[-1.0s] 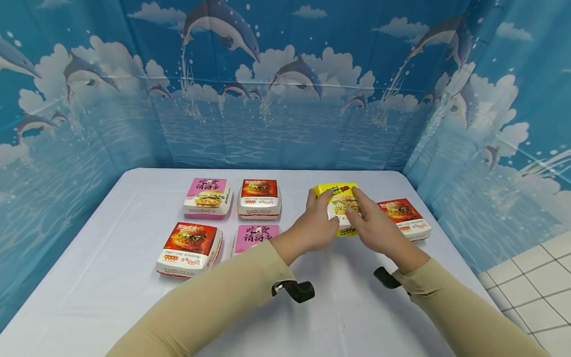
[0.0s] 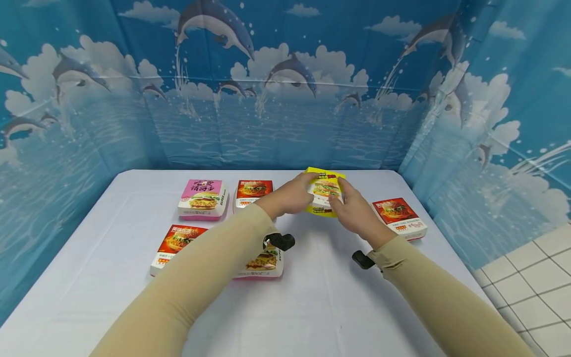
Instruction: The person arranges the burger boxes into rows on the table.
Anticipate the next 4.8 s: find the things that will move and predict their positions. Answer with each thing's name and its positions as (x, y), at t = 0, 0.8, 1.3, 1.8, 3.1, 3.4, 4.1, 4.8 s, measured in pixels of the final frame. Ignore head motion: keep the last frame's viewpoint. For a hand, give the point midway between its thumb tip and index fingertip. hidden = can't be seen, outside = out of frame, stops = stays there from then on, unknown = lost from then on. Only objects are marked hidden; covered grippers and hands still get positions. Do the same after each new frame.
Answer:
yellow burger box: (325, 191) (316, 196) (312, 201) (311, 200) (311, 200) (310, 200) (308, 199) (306, 198)
left hand: (324, 185) (316, 189) (314, 194) (317, 196) (316, 196) stops
right hand: (343, 185) (335, 192) (330, 198) unknown

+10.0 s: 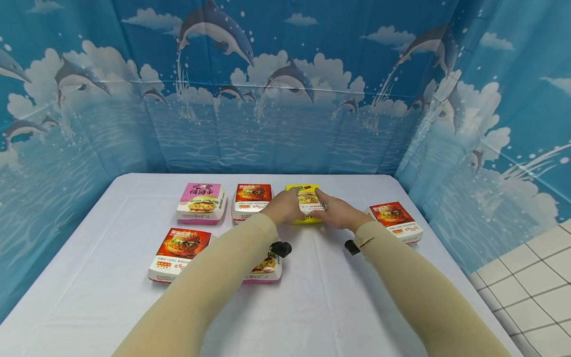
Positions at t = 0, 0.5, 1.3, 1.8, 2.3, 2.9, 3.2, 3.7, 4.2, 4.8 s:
red and white burger box: (393, 222) (393, 222) (393, 222) (393, 222) (390, 228) (386, 230) stops
left hand: (310, 203) (310, 200) (341, 193) (372, 212) (389, 227) (389, 229) unknown

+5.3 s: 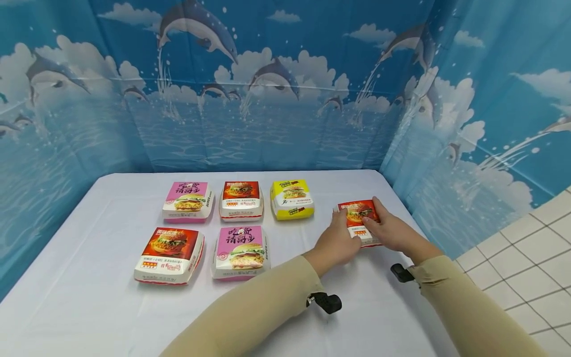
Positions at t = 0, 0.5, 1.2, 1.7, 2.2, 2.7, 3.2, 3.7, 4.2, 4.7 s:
red and white burger box: (360, 223) (347, 229) (326, 236) (312, 240) (307, 244) stops
left hand: (360, 223) (346, 229) (325, 237) (316, 244) (316, 251) stops
right hand: (375, 208) (360, 214) (338, 220) (325, 221) (319, 224) stops

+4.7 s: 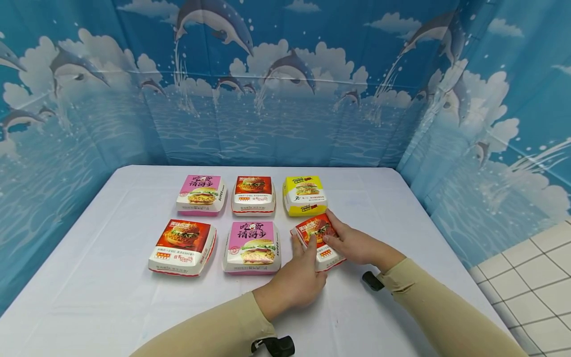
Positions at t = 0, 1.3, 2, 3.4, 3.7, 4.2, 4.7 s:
left hand: (329, 255) (328, 253) (327, 250) (322, 240) stops

